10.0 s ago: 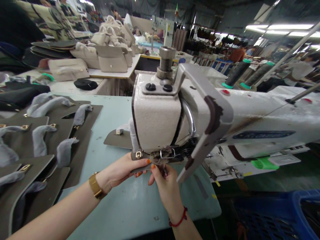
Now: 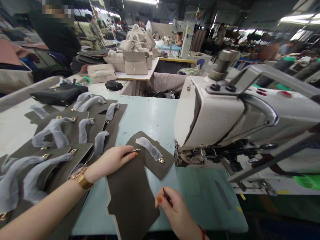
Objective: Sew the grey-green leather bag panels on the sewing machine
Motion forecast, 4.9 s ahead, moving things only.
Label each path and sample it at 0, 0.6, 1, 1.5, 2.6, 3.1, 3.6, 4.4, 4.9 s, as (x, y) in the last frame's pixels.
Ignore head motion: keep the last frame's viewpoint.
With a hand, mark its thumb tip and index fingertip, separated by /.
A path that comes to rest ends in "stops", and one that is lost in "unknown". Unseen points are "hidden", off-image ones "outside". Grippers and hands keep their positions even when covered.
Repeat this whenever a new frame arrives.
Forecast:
grey-green leather panel with wrapped handle: (131, 197) (96, 224) (114, 191) (126, 170) stops
grey-green leather panel with wrapped handle: (151, 153) (149, 148) (165, 116) (165, 116) (165, 116) (165, 116) hidden hidden hidden
pink-handled thread snips: (166, 196) (158, 181) (153, 172) (192, 190) hidden hidden hidden hidden hidden
left hand: (138, 154)/(133, 160) (107, 189)/(105, 196) unknown
right hand: (159, 190)/(157, 201) (149, 159)/(145, 153) (153, 174)/(149, 165) (195, 191)/(192, 184) (195, 162)/(200, 174) (198, 163)/(195, 158) unknown

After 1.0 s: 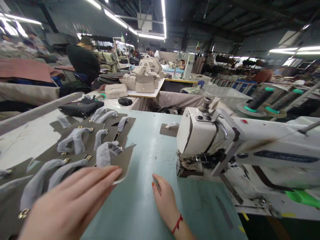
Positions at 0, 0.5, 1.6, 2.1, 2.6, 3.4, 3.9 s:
grey-green leather panel with wrapped handle: (122, 197) (132, 179) stops
pink-handled thread snips: (157, 183) (193, 203) hidden hidden hidden hidden hidden
right hand: (156, 184)/(153, 176) (195, 204)/(192, 197) (194, 172)/(199, 183) (197, 174)/(194, 170) unknown

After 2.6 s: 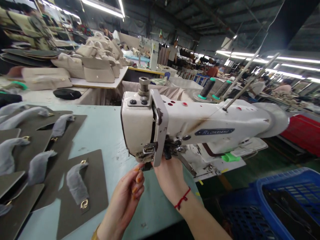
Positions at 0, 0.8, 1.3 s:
left hand: (140, 169)/(143, 165) (139, 173)/(144, 164) (126, 185)/(126, 177)

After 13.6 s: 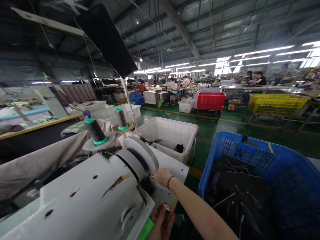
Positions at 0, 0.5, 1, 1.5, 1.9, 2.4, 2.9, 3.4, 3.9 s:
round silver bobbin: (166, 209) outside hidden hidden hidden hidden hidden hidden hidden
right hand: (152, 179)/(155, 178) outside unknown

